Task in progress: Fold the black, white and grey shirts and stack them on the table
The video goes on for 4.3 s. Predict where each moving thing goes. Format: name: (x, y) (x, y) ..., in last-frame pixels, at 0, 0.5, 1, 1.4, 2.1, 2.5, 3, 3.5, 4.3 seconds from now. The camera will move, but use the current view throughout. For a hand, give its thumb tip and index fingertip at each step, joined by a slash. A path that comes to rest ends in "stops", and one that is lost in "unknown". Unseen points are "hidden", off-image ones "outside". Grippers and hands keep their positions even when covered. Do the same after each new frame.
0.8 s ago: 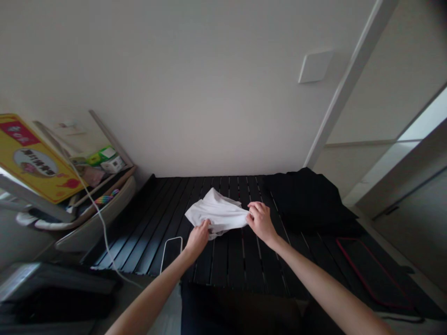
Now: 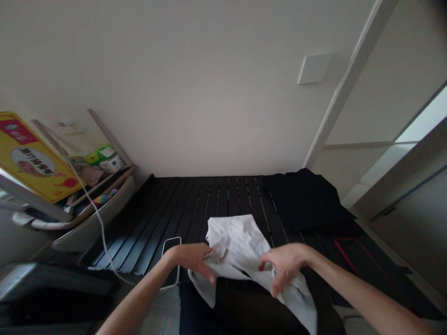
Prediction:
white t-shirt: (241, 253) (237, 233) (235, 221) (232, 204) (227, 209) (227, 221) (228, 222) (227, 225) (231, 225)
left hand: (213, 279)/(210, 266) (191, 217)/(196, 215) (184, 201)/(186, 201) (187, 176)/(186, 177) (204, 215)/(210, 208) (184, 239)/(192, 228) (190, 216)/(187, 208) (186, 205)/(184, 202) (191, 195)/(191, 190)
right hand: (274, 292)/(268, 274) (281, 212)/(275, 213) (267, 197)/(270, 202) (258, 175)/(260, 174) (247, 220)/(239, 216) (275, 234)/(267, 238) (218, 283)/(209, 263) (178, 293)/(178, 257) (185, 288)/(189, 246)

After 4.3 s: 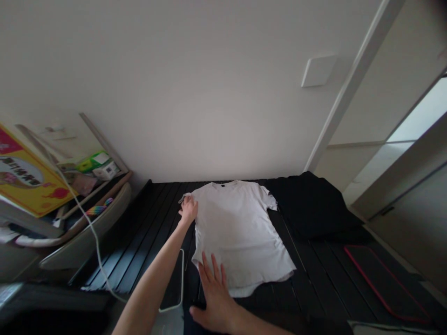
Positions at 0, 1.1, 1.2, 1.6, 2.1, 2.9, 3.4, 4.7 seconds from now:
white t-shirt: (235, 234) (242, 242) (243, 242) (242, 239) (243, 239) (230, 243) (228, 244) (235, 271)
left hand: (193, 204)/(192, 198) (225, 202)/(221, 194) (229, 201)/(227, 195) (228, 201)/(226, 191) (228, 204)/(227, 196) (219, 204)/(219, 198) (220, 204)/(219, 198) outside
right hand: (193, 315)/(195, 264) (230, 299)/(220, 281) (228, 298)/(218, 286) (249, 240)/(247, 233) (260, 208)/(265, 205) (235, 223)/(235, 215) (251, 278)/(243, 268) outside

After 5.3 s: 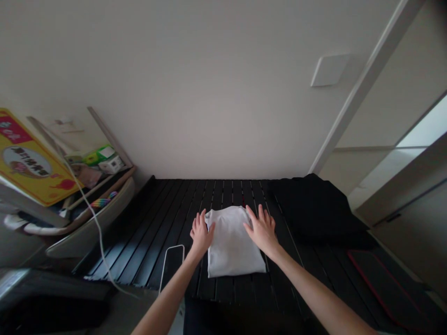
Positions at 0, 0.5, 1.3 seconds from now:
white t-shirt: (233, 242) (238, 242) (325, 204)
left hand: (212, 225)/(206, 212) (226, 249)/(231, 230) (286, 233)/(282, 211)
right hand: (247, 224)/(248, 208) (257, 244)/(243, 229) (314, 210)/(315, 197)

